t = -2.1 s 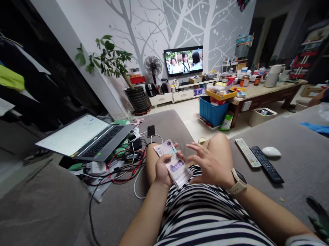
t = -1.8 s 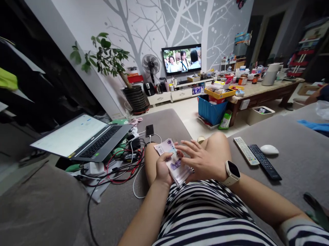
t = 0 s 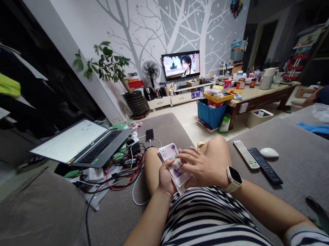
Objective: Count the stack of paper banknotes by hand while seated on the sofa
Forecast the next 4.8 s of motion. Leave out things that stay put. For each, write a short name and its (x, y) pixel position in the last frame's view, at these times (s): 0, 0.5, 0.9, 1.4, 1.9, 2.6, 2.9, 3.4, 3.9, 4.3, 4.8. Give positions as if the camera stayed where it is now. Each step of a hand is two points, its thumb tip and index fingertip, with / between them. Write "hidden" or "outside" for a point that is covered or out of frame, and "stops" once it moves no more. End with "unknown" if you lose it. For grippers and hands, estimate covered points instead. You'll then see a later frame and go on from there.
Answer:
stack of purple banknotes: (175, 167) (175, 170) (176, 171) (189, 191) (186, 186) (183, 187) (183, 189) (180, 187) (178, 183) (177, 183) (179, 180)
left hand: (175, 161)/(180, 151) (176, 163)/(180, 152) (176, 165)/(179, 155) (193, 187)/(192, 186) (190, 186)/(193, 179) (179, 180)/(177, 160) (178, 180)/(175, 162) (177, 177)/(172, 163) (176, 173)/(172, 164) (174, 172)/(171, 164) (176, 173)/(176, 160)
right hand: (186, 189)/(181, 173) (187, 192)/(181, 176) (186, 196)/(180, 174) (186, 177)/(179, 163) (188, 172)/(188, 151) (186, 183)/(184, 185) (186, 185)/(184, 187) (186, 183)/(188, 180) (181, 211)/(179, 182) (182, 217)/(177, 180) (188, 204)/(179, 177)

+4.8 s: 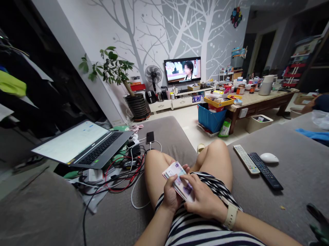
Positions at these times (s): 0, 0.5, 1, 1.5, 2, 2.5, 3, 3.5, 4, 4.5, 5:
stack of purple banknotes: (180, 182) (184, 191) (197, 170) (195, 175) (197, 176) (192, 175) (190, 175) (189, 177) (189, 176) (190, 177) (192, 187)
left hand: (177, 175)/(177, 162) (178, 177)/(180, 162) (190, 167)/(191, 162) (192, 171)/(197, 170) (196, 175)/(202, 174) (190, 174)/(194, 174) (190, 177)/(192, 175) (187, 174)/(191, 174) (186, 174)/(192, 174) (187, 175)/(192, 175) (190, 176)/(193, 173)
right hand: (189, 207)/(180, 179) (185, 183)/(187, 187) (201, 169)/(198, 169) (201, 170)/(197, 173) unknown

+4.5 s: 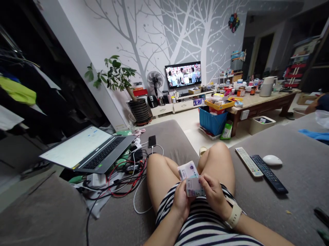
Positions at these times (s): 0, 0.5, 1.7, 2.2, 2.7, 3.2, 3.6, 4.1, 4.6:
stack of purple banknotes: (191, 180) (193, 190) (194, 193) stops
right hand: (200, 178)/(201, 188) (201, 174)/(203, 180) (199, 179)/(199, 186) (200, 178)/(199, 186) (201, 179)/(200, 189) (199, 175)/(201, 179) (200, 177)/(202, 185) (199, 176)/(198, 183) (199, 177)/(199, 184)

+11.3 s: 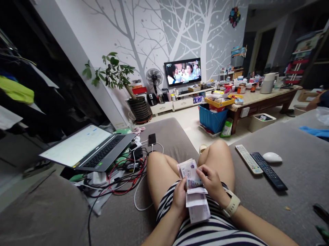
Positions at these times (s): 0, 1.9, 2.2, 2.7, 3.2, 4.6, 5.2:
right hand: (198, 170)/(197, 176) (197, 173)/(197, 178) (197, 174)/(197, 178) (195, 176)/(198, 183) (195, 178)/(193, 181) (198, 172)/(199, 180) (197, 173)/(198, 181)

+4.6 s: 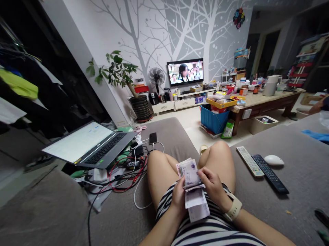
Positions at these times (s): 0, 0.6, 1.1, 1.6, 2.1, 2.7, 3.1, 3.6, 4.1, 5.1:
right hand: (199, 172)/(200, 180) (198, 173)/(199, 181) (199, 174)/(198, 181) (199, 175)/(199, 182) (197, 177)/(199, 189) (197, 173)/(202, 180) (198, 176)/(201, 182) (199, 173)/(198, 177) (199, 175)/(198, 180) (199, 173)/(201, 180)

